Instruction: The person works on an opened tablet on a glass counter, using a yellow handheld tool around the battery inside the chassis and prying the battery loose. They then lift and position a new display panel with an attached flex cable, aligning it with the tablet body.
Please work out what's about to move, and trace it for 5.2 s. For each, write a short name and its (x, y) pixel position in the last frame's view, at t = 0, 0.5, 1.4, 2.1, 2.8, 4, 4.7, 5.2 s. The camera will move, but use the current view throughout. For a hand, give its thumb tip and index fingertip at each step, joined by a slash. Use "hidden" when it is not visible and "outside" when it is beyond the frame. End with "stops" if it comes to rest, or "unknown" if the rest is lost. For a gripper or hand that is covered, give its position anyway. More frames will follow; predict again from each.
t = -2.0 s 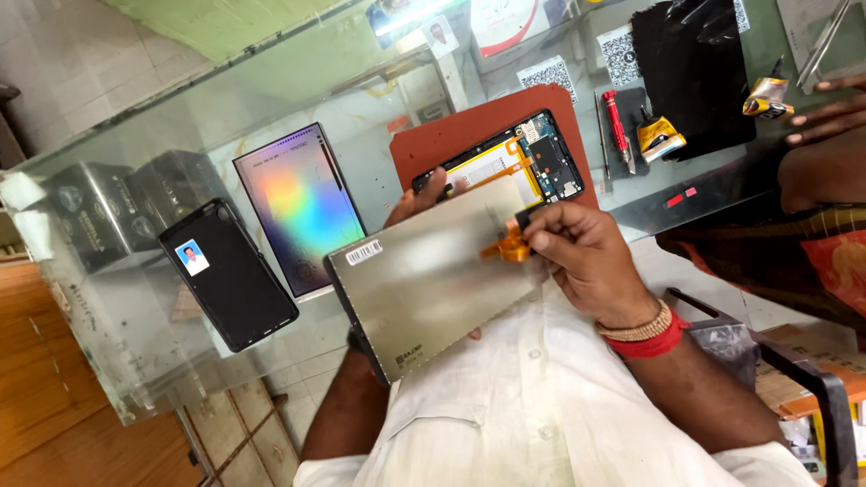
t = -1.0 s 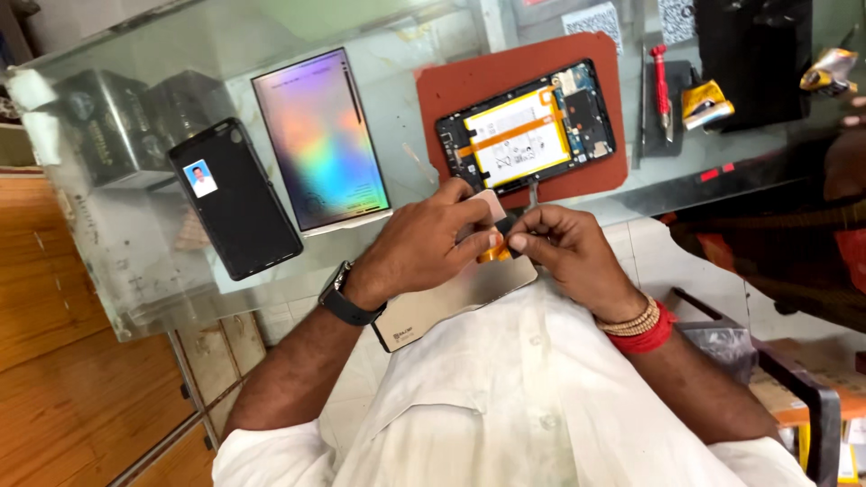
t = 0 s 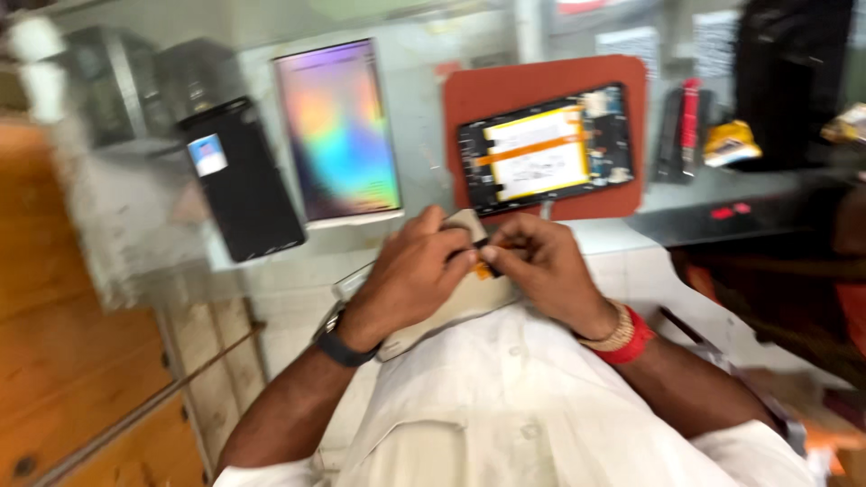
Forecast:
silver display panel with orange flex cable: (436, 287) (443, 231) (469, 199) (477, 206) (485, 200) (489, 293) (472, 220) (464, 205)
left hand: (474, 259)/(465, 256) (513, 177)/(496, 170) (552, 158)/(531, 148) (586, 149)/(529, 146) (558, 154)/(533, 128) (581, 229)/(547, 212) (560, 159)/(546, 164) (554, 150)/(547, 153)
right hand: (491, 253)/(492, 251) (593, 198)/(604, 182) (617, 156)/(622, 140) (611, 134)/(615, 117) (606, 131)/(605, 120) (599, 215)/(593, 199) (602, 153)/(603, 133) (632, 162)/(629, 140)

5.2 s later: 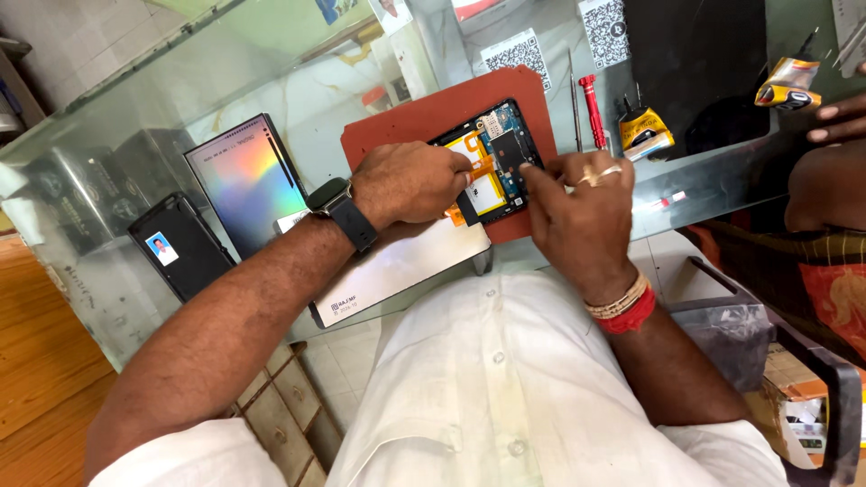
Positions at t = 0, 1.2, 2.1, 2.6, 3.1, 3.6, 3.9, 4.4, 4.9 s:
right hand: (535, 183)/(523, 165) (526, 194)/(507, 166) (521, 197)/(499, 169) (519, 195)/(496, 165) (519, 194)/(494, 162) (514, 186)/(495, 159) (518, 195)/(496, 159) (522, 197)/(498, 158) (526, 212)/(500, 163)

